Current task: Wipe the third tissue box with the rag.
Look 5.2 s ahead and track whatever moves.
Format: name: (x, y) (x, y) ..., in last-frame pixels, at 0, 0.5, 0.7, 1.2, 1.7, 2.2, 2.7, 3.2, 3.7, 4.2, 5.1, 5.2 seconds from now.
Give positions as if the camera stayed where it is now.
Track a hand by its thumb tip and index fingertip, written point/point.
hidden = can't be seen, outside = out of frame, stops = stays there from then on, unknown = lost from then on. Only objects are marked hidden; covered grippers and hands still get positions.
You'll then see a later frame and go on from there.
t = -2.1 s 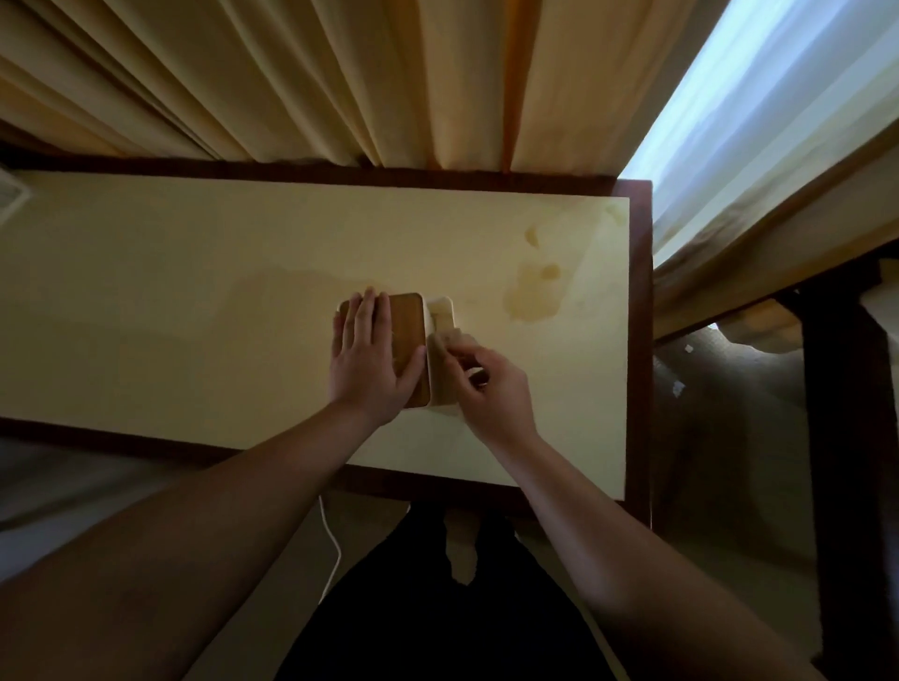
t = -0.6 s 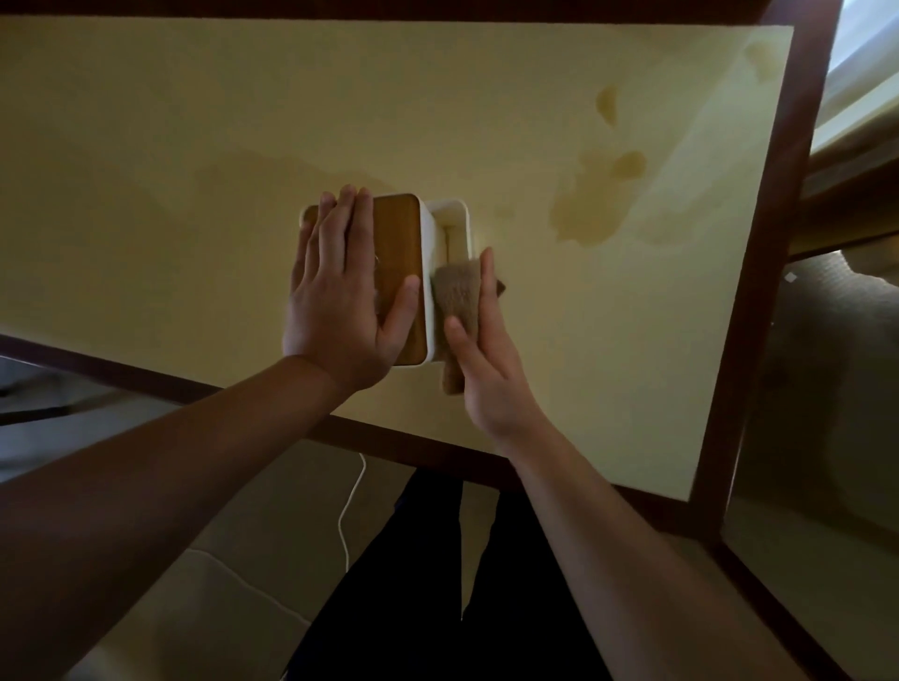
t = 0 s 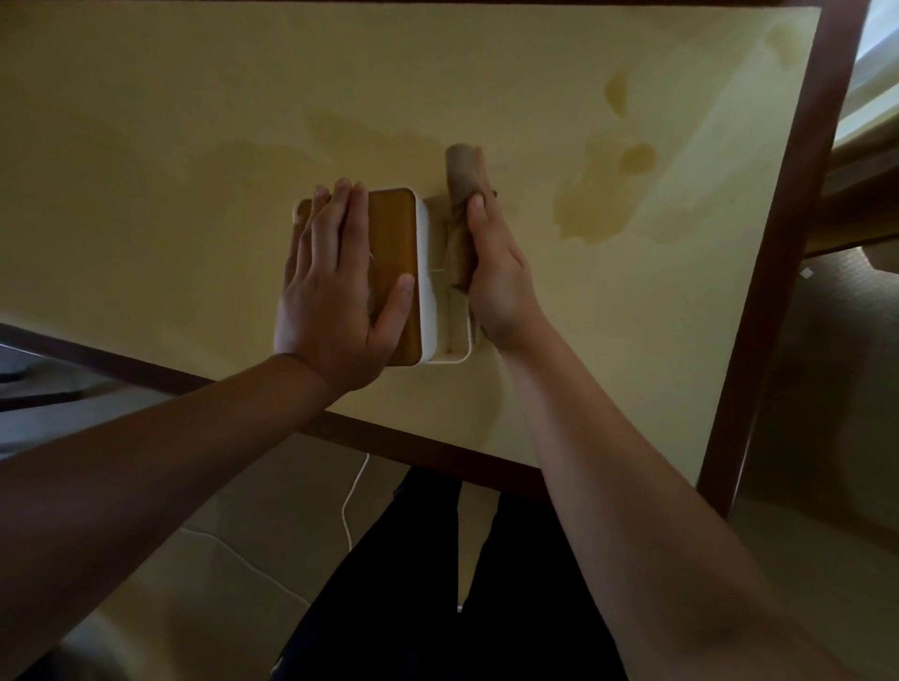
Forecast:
white tissue box with wooden lid: (379, 278) (380, 281) (378, 281) (372, 278) (375, 278) (373, 276) (396, 289) (392, 289) (387, 307) stops
brown rag: (465, 211) (466, 342) (461, 325) (453, 241) (463, 341) (446, 208) (478, 313) (479, 291) (479, 359) (455, 213) (470, 239) (459, 211)
left hand: (405, 269)/(351, 185) (403, 271)/(350, 185) (403, 271)/(351, 186) (400, 266)/(344, 185) (402, 270)/(348, 186) (399, 265)/(343, 184) (419, 289)/(387, 197) (407, 311)/(442, 224) (437, 297)/(390, 197) stops
right hand: (465, 203)/(467, 173) (457, 330)/(472, 280) (456, 308)/(473, 263) (448, 227)/(461, 186) (458, 320)/(473, 278) (449, 193)/(456, 154) (481, 301)/(495, 253) (483, 278)/(482, 229) (479, 344)/(480, 295) (453, 211)/(463, 174) (453, 249)/(454, 219) (453, 225)/(455, 190)

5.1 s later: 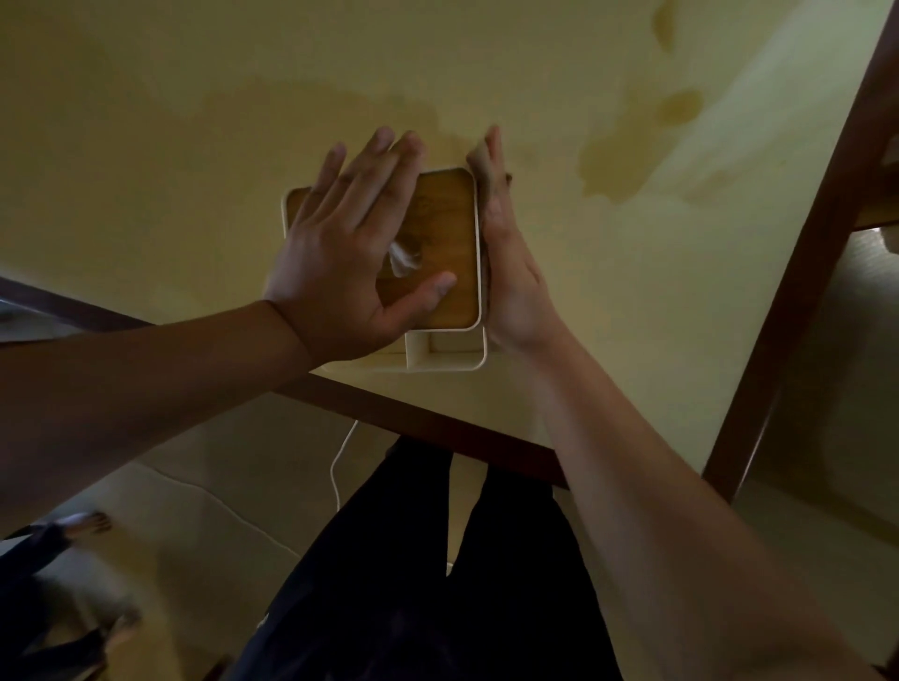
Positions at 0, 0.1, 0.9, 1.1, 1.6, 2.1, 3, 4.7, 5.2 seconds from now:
white tissue box with wooden lid: (386, 271) (386, 271) (385, 271) (387, 271) (387, 271) (388, 270) (377, 252) (420, 300) (420, 301)
brown rag: (483, 190) (473, 156) (486, 244) (468, 156) (474, 353) (459, 143) (479, 228) (511, 361) (510, 366)
left hand: (448, 261)/(400, 137) (448, 261)/(400, 136) (449, 260)/(403, 134) (449, 258)/(402, 134) (447, 262)/(402, 136) (449, 262)/(403, 139) (440, 243)/(296, 138) (490, 342)/(445, 184) (491, 343)/(447, 186)
right hand: (464, 201)/(465, 167) (466, 171)/(468, 131) (467, 244)/(474, 193) (444, 153)/(473, 86) (482, 332)/(495, 268) (454, 133)/(470, 74) (495, 198)/(466, 144) (511, 338)/(522, 279) unknown

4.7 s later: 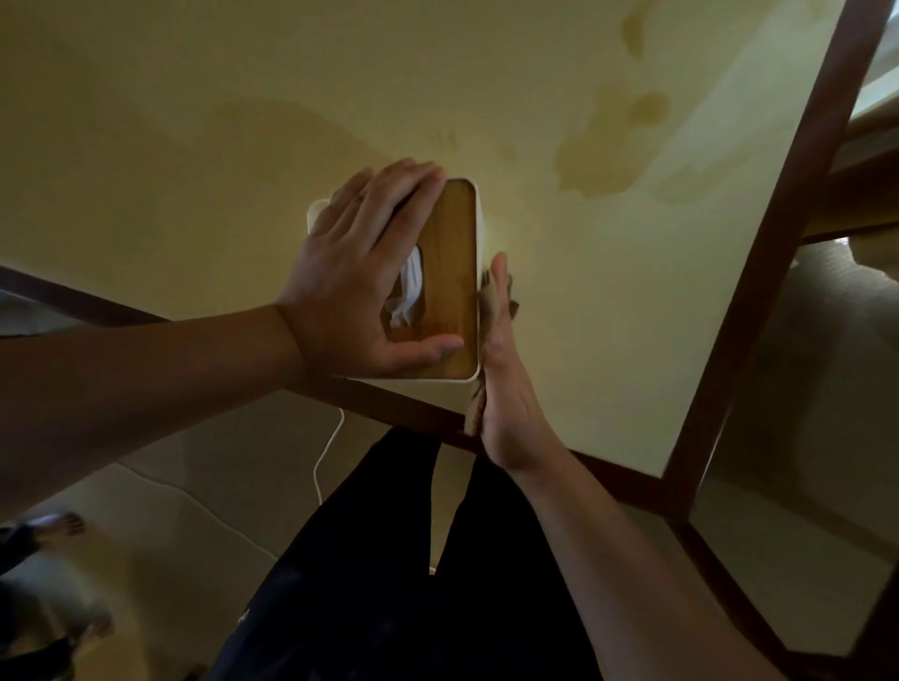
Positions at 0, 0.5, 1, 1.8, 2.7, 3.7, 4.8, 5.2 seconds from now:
white tissue box with wooden lid: (396, 279) (397, 280) (399, 276) (400, 277) (363, 256) (395, 280) stops
brown rag: (485, 344) (483, 348) (482, 352) (485, 314) (474, 240) (495, 349) (490, 220) (486, 226)
left hand: (463, 321)/(422, 169) (464, 322)/(424, 170) (462, 324)/(424, 171) (462, 324)/(426, 171) (404, 324)/(434, 157) (458, 337)/(424, 199) stops

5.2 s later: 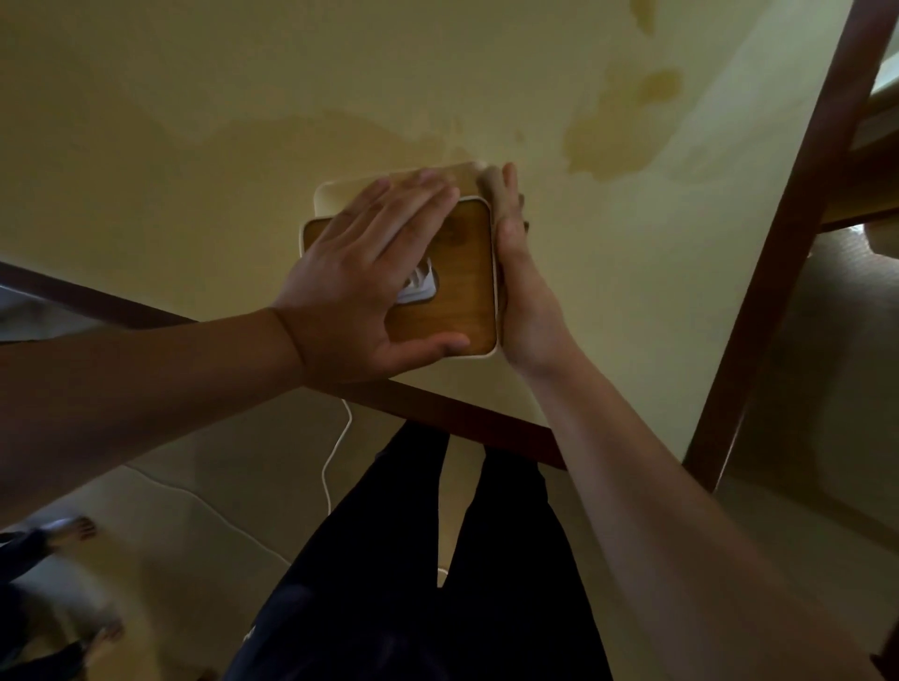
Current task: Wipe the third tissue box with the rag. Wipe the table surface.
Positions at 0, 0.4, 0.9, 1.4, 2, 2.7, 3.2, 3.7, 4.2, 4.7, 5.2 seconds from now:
white tissue box with wooden lid: (402, 267) (402, 271) (402, 269) (403, 272) (396, 265) (378, 279) (375, 208) (339, 195) (355, 188) (315, 174) (224, 177)
brown rag: (496, 208) (503, 249) (502, 208) (511, 231) (507, 244) (480, 326) (517, 229) (475, 315) (498, 311) stops
left hand: (468, 324)/(433, 183) (466, 330)/(434, 186) (469, 326)/(436, 184) (470, 336)/(440, 190) (465, 329)/(439, 182) (401, 391)/(455, 216) (310, 284)/(455, 225) (385, 238)/(413, 109) (423, 219)/(409, 78) (316, 190)/(292, 68) (167, 128)/(200, 88)
right hand: (489, 215)/(497, 170) (494, 234)/(493, 180) (485, 224)/(490, 163) (491, 243)/(492, 185) (458, 269)/(489, 195) (512, 329)/(532, 267) (569, 301)/(568, 278) (464, 281)/(529, 215) (443, 261)/(483, 177) (321, 221)/(387, 130) (211, 190)/(254, 125)

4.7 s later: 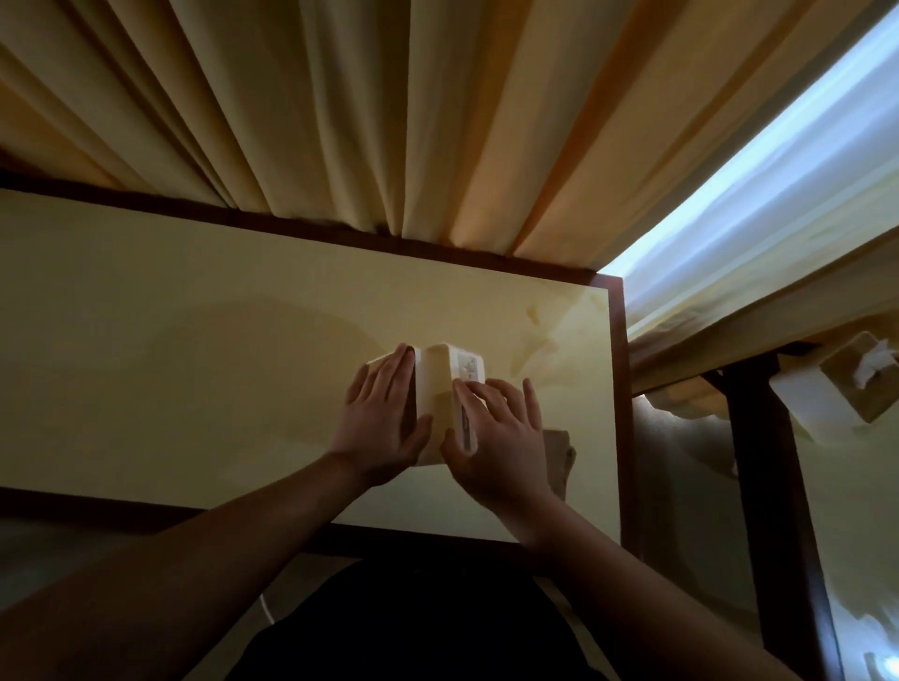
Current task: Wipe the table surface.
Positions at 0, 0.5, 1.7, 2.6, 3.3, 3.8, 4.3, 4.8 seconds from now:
white tissue box with wooden lid: (428, 403) (381, 408) (409, 406) (411, 402) (410, 399) (403, 398) (406, 401) (401, 395)
brown rag: (553, 461) (553, 461) (511, 456) (457, 400) (451, 398) (445, 394) (445, 422) (440, 396)
left hand: (431, 411)/(407, 353) (356, 387)/(345, 360) (422, 406)/(417, 353) stops
right hand: (445, 427)/(464, 381) (400, 417)/(402, 383) (500, 443)/(500, 433) (435, 414)/(434, 383) (426, 406)/(428, 377) (429, 385)/(431, 354) (426, 422)/(423, 396) (424, 383)/(426, 352)

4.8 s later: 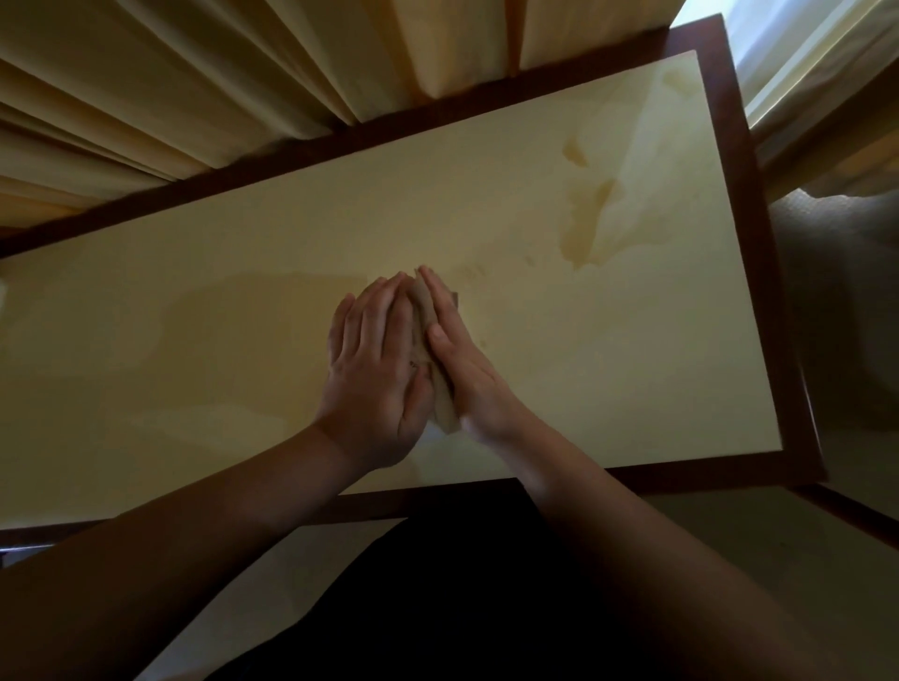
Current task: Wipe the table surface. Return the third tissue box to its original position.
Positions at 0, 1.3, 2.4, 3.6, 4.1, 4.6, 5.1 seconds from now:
white tissue box with wooden lid: (396, 359) (403, 364) (405, 365) (390, 365) (429, 363) (409, 364) (408, 363)
brown rag: (437, 354) (462, 350) (555, 345) (596, 389) (596, 389) (607, 365) (721, 371)
left hand: (426, 357)/(407, 286) (426, 357)/(405, 281) (418, 359)/(401, 285) (345, 396)/(327, 339) (477, 405)/(436, 319) (461, 388)/(422, 319) (597, 362)/(559, 303)
right hand: (427, 328)/(422, 282) (447, 345)/(441, 306) (556, 362)/(551, 312) (376, 397)/(406, 276) (467, 399)/(499, 322) (600, 389)/(568, 342) (680, 413)/(659, 355)

